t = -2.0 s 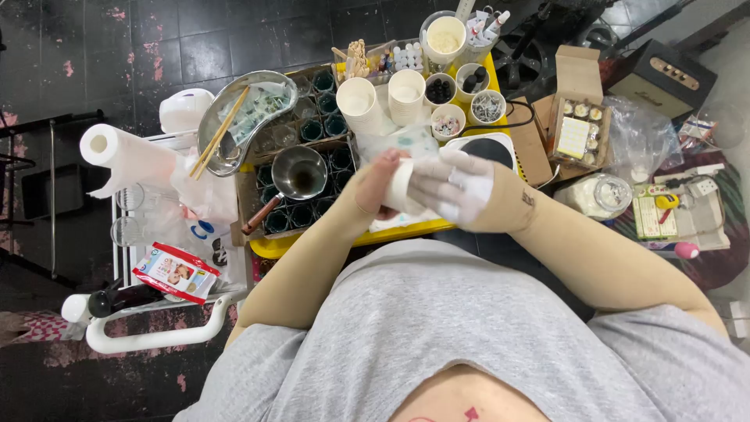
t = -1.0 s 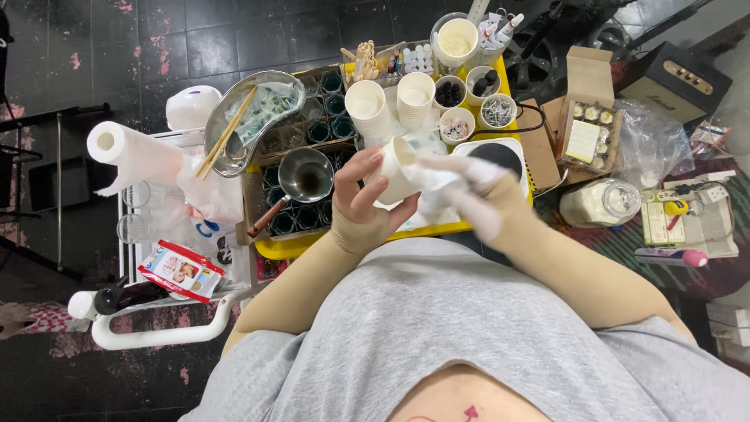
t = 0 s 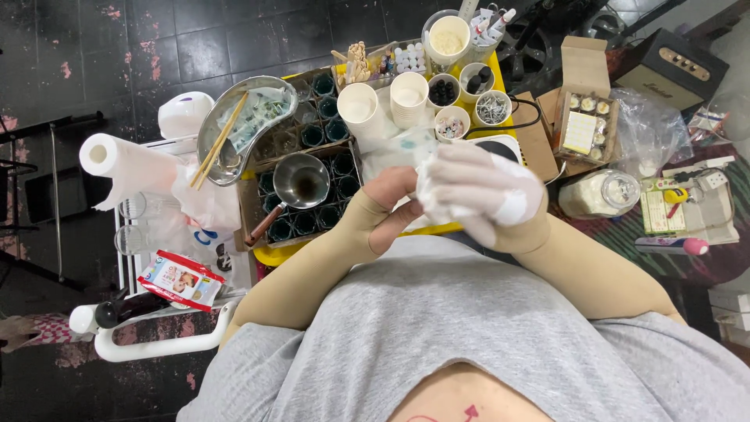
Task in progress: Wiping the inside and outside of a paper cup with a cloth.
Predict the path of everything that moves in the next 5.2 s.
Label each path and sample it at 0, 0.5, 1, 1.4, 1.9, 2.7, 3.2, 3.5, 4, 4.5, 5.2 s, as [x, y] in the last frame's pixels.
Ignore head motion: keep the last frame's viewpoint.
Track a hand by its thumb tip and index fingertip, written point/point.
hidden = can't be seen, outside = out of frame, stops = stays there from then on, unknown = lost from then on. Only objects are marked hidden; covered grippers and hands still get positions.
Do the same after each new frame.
white paper cup: [427, 197] [462, 227] [353, 104] [364, 100] stops
white paper cup: [409, 94] [409, 94] [409, 94] [409, 94] [411, 89] [435, 120] [438, 118] [442, 121] [421, 123] [415, 178] [387, 187]
white wiping cloth: [436, 188] [454, 173] [530, 208] [523, 193] [516, 196] [490, 211] [486, 205] [484, 202] [480, 196] [475, 164] [420, 193]
white-capped spray bottle: [459, 181] [459, 181] [459, 181] [459, 181] [459, 181] [459, 181] [437, 174] [442, 172] [460, 161] stops
left hand: [420, 208]/[431, 195] [445, 240]/[454, 265] [362, 126]/[366, 121] [389, 120]/[372, 80] [411, 112]/[417, 93] [424, 144]/[425, 144] [430, 142]/[438, 137] [432, 143]/[441, 142] [423, 143]/[420, 114] [419, 208]/[421, 151] [406, 223]/[392, 174]
right hand: [443, 213]/[433, 202] [460, 166]/[437, 177] [544, 185]/[515, 165] [540, 195]/[526, 158] [544, 186]/[526, 164] [472, 220]/[473, 169] [420, 198]/[439, 151] [420, 196]/[437, 155] [463, 210]/[467, 146] [500, 158]/[500, 153] [420, 199]/[398, 187]

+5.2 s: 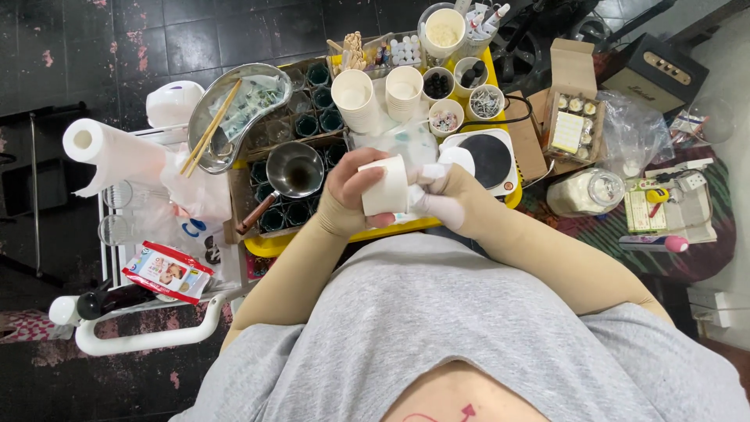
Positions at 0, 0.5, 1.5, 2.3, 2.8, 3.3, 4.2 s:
white paper cup: [384, 186] [390, 180] [411, 189] [442, 199] [449, 202] [365, 89] [352, 90]
white wiping cloth: [415, 193] [418, 188] [446, 188] [463, 162] [434, 163] [475, 202] [482, 210]
left hand: [400, 223]/[386, 173] [384, 171]/[390, 152] [421, 202]/[443, 206] [426, 219]/[432, 213] [423, 227]/[426, 219] [360, 122]/[369, 118] [395, 120]/[402, 104]
right hand: [414, 199]/[392, 187] [421, 204]/[395, 206] [448, 202]/[421, 180] [496, 159]/[493, 140] [474, 182]/[452, 168] [488, 205]/[463, 186] [471, 215]/[464, 190]

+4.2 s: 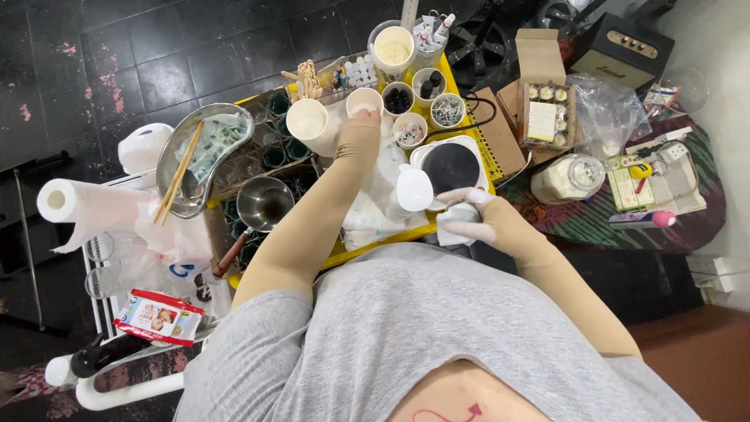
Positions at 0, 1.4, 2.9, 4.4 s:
white paper cup: [363, 104] [372, 137] [369, 151] [353, 217]
white wiping cloth: [458, 224] hidden [431, 224] [397, 207]
left hand: [368, 135]/[373, 117] [394, 161]/[363, 127] [387, 174]/[375, 124] [354, 212]/[362, 172]
right hand: [447, 232]/[439, 205] [391, 216]/[405, 157] [414, 235]/[412, 152] [391, 224]/[378, 224]

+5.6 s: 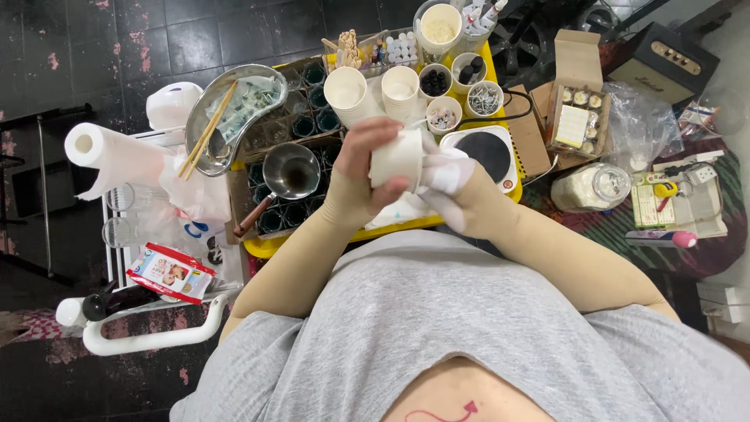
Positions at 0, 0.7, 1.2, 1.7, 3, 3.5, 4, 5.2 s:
white paper cup: [397, 159] [396, 157] [412, 183] [410, 170] [446, 188] [462, 204] [338, 80] [343, 92]
white wiping cloth: [428, 166] [427, 164] [450, 178] [435, 186] [461, 168] [476, 233] [493, 186] [465, 178]
left hand: [411, 184]/[393, 132] [401, 178]/[395, 129] [421, 192]/[436, 203] [407, 191]/[406, 140] [439, 211]/[442, 185] [436, 207]/[445, 242] [352, 102]/[352, 94] [458, 200]/[453, 137]
right hand: [425, 191]/[398, 182] [416, 201]/[398, 178] [444, 215]/[428, 195] [459, 189]/[443, 190] [461, 199]/[441, 186] [461, 218]/[451, 188] [537, 160]/[492, 149] [492, 163]/[502, 144]

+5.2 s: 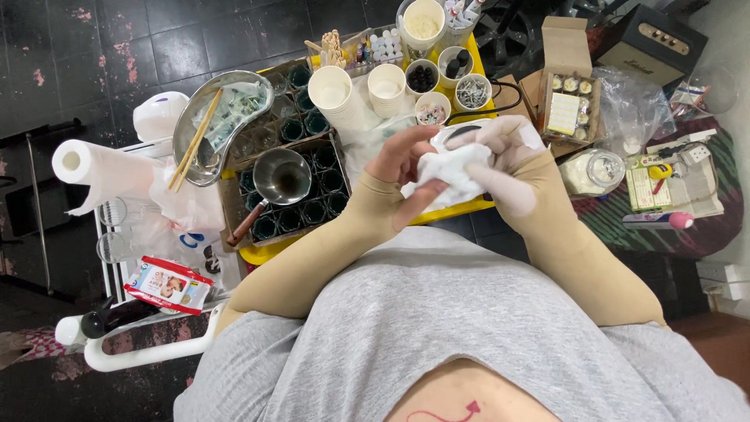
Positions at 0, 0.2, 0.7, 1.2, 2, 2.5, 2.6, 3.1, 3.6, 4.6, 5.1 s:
white paper cup: [387, 86] [387, 86] [387, 86] [387, 83] [394, 90] [405, 118] [409, 119] [414, 121] [416, 123] [410, 199] [385, 193]
white wiping cloth: [451, 173] [458, 180] [456, 172] [495, 208] [460, 186] hidden hidden hidden hidden [441, 188] [423, 195]
white-capped spray bottle: [440, 171] [440, 171] [440, 171] [440, 171] [437, 168] [414, 172] [415, 174] [419, 170] [422, 170] [430, 170] [436, 169]
left hand: [445, 195]/[436, 133] [435, 189]/[452, 170] [440, 175]/[436, 169] [403, 107]/[402, 86] [401, 114]/[398, 109] [400, 148]/[407, 118] [403, 147]/[408, 125] [405, 144]/[414, 132] [408, 143]/[419, 131] [410, 197]/[438, 167] [393, 218]/[389, 187]
right hand: [477, 157]/[486, 137] [473, 196]/[477, 141] [480, 206]/[464, 125] [503, 203]/[497, 172] [432, 218]/[447, 130] [402, 199]/[415, 141] [401, 197]/[414, 144] [404, 194]/[414, 154] [409, 197]/[411, 156] [433, 208]/[424, 216] [422, 211]/[407, 204]

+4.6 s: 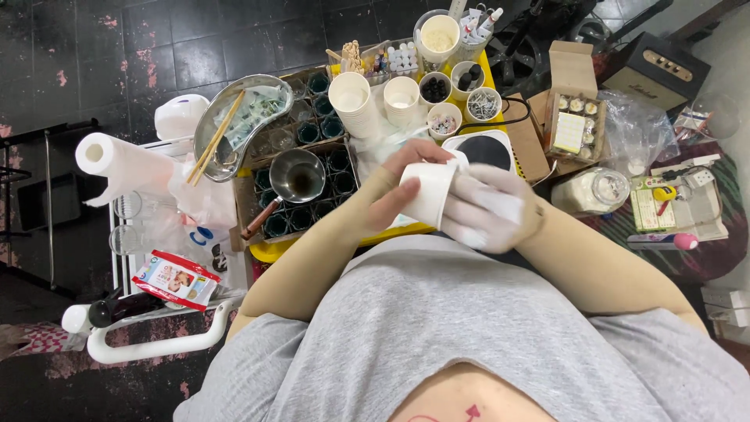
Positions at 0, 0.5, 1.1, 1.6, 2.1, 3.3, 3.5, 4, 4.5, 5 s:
white paper cup: [428, 193] [403, 188] [426, 192] [405, 174] [412, 185] [415, 189] [414, 193] [449, 222] [443, 195] [470, 220]
white wiping cloth: [455, 188] [435, 197] [456, 201] [460, 173] [447, 202] [453, 204] [449, 204] [460, 182] [461, 164] [448, 175]
left hand: [427, 194]/[452, 168] [407, 215]/[406, 184] [416, 180]/[420, 157] [413, 198]/[399, 162] [416, 187]/[404, 159] [435, 211]/[417, 201] [431, 209]/[419, 178] [436, 234]/[425, 218] [422, 205]/[429, 189] [443, 222]/[471, 252]
right hand: [446, 207]/[438, 214] [433, 213]/[419, 205] [459, 222]/[425, 221] [492, 172]/[481, 167] [440, 217]/[426, 217] [458, 214]/[433, 198] [455, 233]/[428, 197] [466, 206]/[452, 201] [458, 199]/[446, 185] [481, 178]/[444, 182]

